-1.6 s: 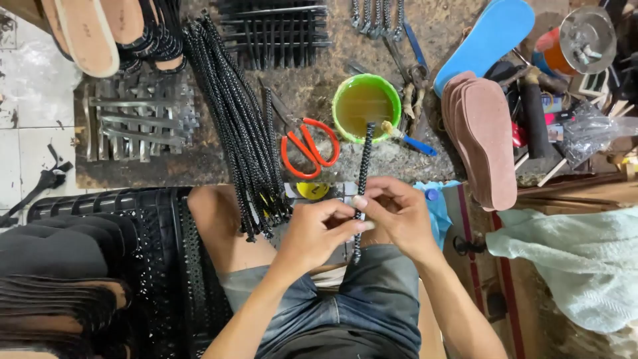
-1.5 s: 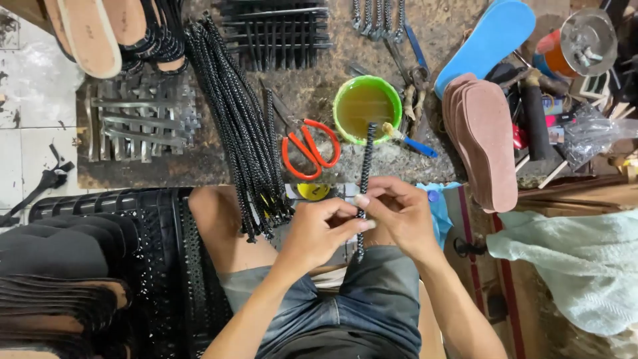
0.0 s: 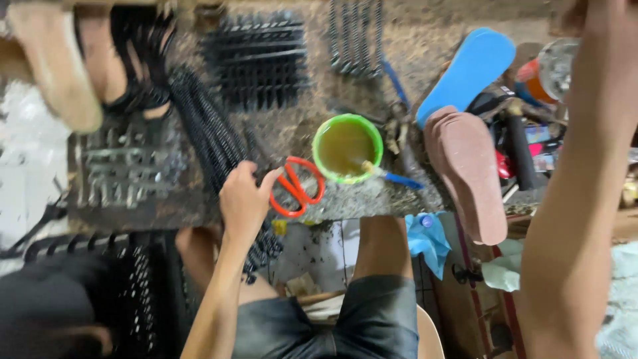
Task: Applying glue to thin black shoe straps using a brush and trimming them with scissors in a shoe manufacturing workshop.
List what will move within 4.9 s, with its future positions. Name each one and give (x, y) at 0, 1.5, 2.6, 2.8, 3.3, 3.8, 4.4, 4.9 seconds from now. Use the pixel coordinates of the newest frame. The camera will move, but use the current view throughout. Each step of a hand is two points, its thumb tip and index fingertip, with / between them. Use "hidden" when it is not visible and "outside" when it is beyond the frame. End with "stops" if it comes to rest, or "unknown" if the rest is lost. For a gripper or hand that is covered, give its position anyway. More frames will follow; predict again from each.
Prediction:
black braided strap: (250, 160) (307, 307) outside outside outside (272, 272) (225, 254) (219, 262)
blue-handled glue brush: (392, 177) (392, 177) (394, 296) (402, 300) (392, 293) (356, 304) (385, 322) (394, 340)
left hand: (277, 173)/(256, 170) (315, 305)/(314, 281) (309, 327)/(309, 289) (306, 332)/(309, 296) (303, 330)/(310, 297) (280, 275)/(279, 257) (268, 285)/(272, 275) (264, 291)/(266, 286)
right hand: (548, 46)/(538, 63) (358, 246)/(345, 230) (343, 304)/(349, 290) (347, 309)/(351, 295) (344, 299)/(350, 287) (310, 339)/(340, 286) (335, 329)/(343, 314) (333, 341)/(339, 327)

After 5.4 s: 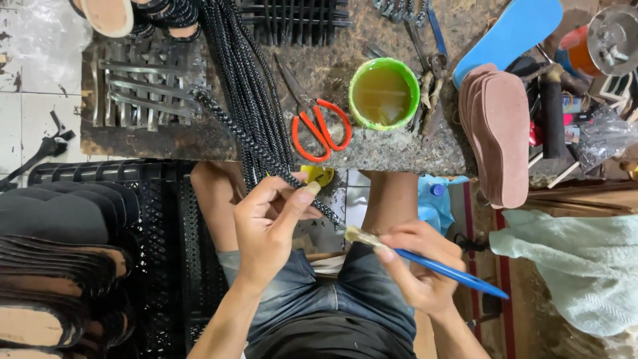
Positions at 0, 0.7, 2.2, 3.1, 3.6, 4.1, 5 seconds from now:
black braided strap: (267, 160) (313, 166) outside outside stops
black braided strap: hidden hidden hidden (261, 99) (284, 169) (277, 216) (339, 295)
blue-handled glue brush: (426, 262) (425, 134) stops
left hand: (312, 191)/(310, 192) (331, 198)/(326, 183) (350, 163)/(351, 157) (270, 124)/(274, 141) (279, 127)/(283, 134) (265, 192)/(269, 180) (333, 257)/(333, 239)
right hand: (382, 247)/(385, 240) (428, 126)/(416, 137) outside (282, 174)/(289, 154) (320, 249)/(320, 221) (363, 253)/(362, 244) (364, 269)/(370, 249)

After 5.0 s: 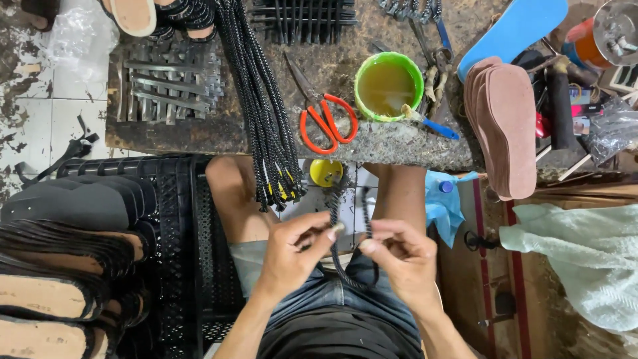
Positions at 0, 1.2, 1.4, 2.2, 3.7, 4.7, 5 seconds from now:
black braided strap: (341, 269) (339, 240) (341, 244) (305, 233) (305, 223) (333, 230) (318, 214)
left hand: (336, 234)/(336, 218) (338, 235)/(338, 235) (335, 232)/(334, 223) (269, 208)/(266, 196) (252, 189)/(255, 183) (320, 222)/(328, 217) (308, 215)/(314, 209)
right hand: (366, 245)/(371, 226) (346, 256)/(348, 240) (343, 261)/(349, 247) (352, 276)/(353, 274) (364, 264)/(370, 266) (338, 243)/(346, 227) (324, 218)/(326, 206)

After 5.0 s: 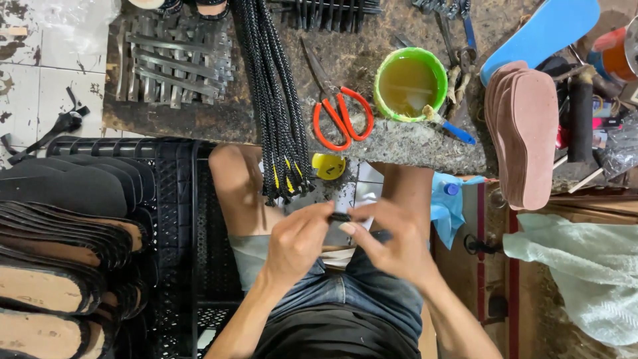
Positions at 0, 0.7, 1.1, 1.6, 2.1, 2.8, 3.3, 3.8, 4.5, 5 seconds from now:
black braided strap: (337, 216) (302, 220) (311, 227) (335, 232) (333, 228) (306, 151) (309, 105) (351, 185) (343, 209) (361, 211)
black braided strap: hidden hidden hidden hidden hidden hidden (313, 79) (316, 100) stops
blue-handled glue brush: (449, 126) (449, 126) (449, 126) (449, 126) (449, 126) (449, 126) (449, 126) (459, 131) (456, 106) (483, 208)
orange-handled scissors: (331, 96) (345, 150) (372, 271) (384, 264) (377, 259) (361, 168) (328, 91) stops
left hand: (324, 215)/(331, 209) (312, 196)/(313, 189) (319, 208)/(321, 194) (345, 234)/(345, 223) (341, 229)/(341, 218) (322, 148)/(316, 140) (319, 85)/(306, 81) (367, 171)/(368, 160) (360, 197)/(355, 182) (366, 217)/(370, 198)
right hand: (345, 222)/(348, 209) (345, 170)/(365, 161) (388, 282)/(367, 297) (401, 277)/(355, 277) (388, 264)/(364, 279) (348, 176)/(362, 176) (398, 133)/(398, 131) (467, 121)/(452, 122) (426, 98)/(432, 95) (438, 195)/(441, 192)

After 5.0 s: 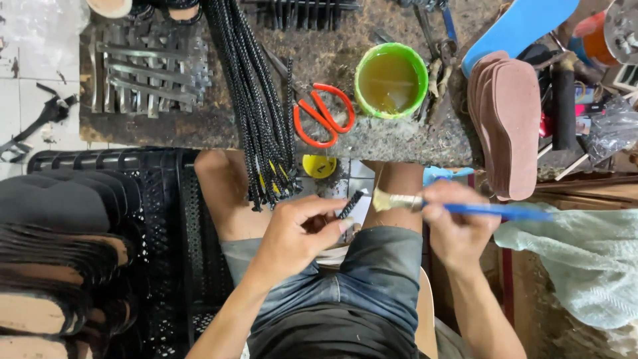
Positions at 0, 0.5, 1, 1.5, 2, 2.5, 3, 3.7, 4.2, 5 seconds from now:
black braided strap: (339, 217) (338, 230) (334, 227) (321, 183) (293, 167) (278, 163) (270, 182) (271, 177) (314, 151) (561, 45)
blue-handled glue brush: (461, 208) (451, 237) (447, 238) (393, 230) (443, 267) (427, 274) (454, 302) (429, 272) (427, 124) (433, 121)
left hand: (344, 224)/(348, 204) (341, 234)/(352, 216) (335, 232)/(347, 214) (320, 169)/(310, 159) (330, 187)/(327, 187) (329, 191)/(324, 190) (324, 213)/(321, 206) (319, 201)/(316, 196) (339, 190)/(330, 163) (437, 160)/(429, 123)
right hand: (415, 197)/(418, 194) (395, 222)/(403, 214) (391, 219)/(398, 212) (359, 250)/(392, 203) (404, 258)/(413, 241) (389, 260)/(394, 248) (413, 284)/(416, 270) (388, 258)/(390, 248) (433, 113)/(414, 130) (561, 40)/(563, 43)

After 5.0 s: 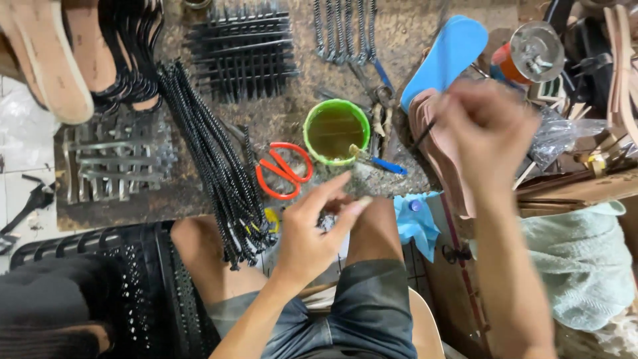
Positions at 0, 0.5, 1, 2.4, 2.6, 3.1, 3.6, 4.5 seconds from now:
black braided strap: (248, 160) (248, 160) (248, 160) (308, 268) (309, 267) (309, 325) (302, 321) (254, 211)
blue-handled glue brush: (379, 162) (379, 162) (379, 162) (384, 174) (395, 186) (397, 266) (391, 260) (390, 298)
left hand: (363, 208)/(351, 177) (340, 203)/(339, 190) (271, 175)/(266, 177) (304, 257)/(299, 239) (307, 257)/(303, 242) (320, 294)/(322, 260) (315, 296)/(319, 266) (281, 239)/(281, 239)

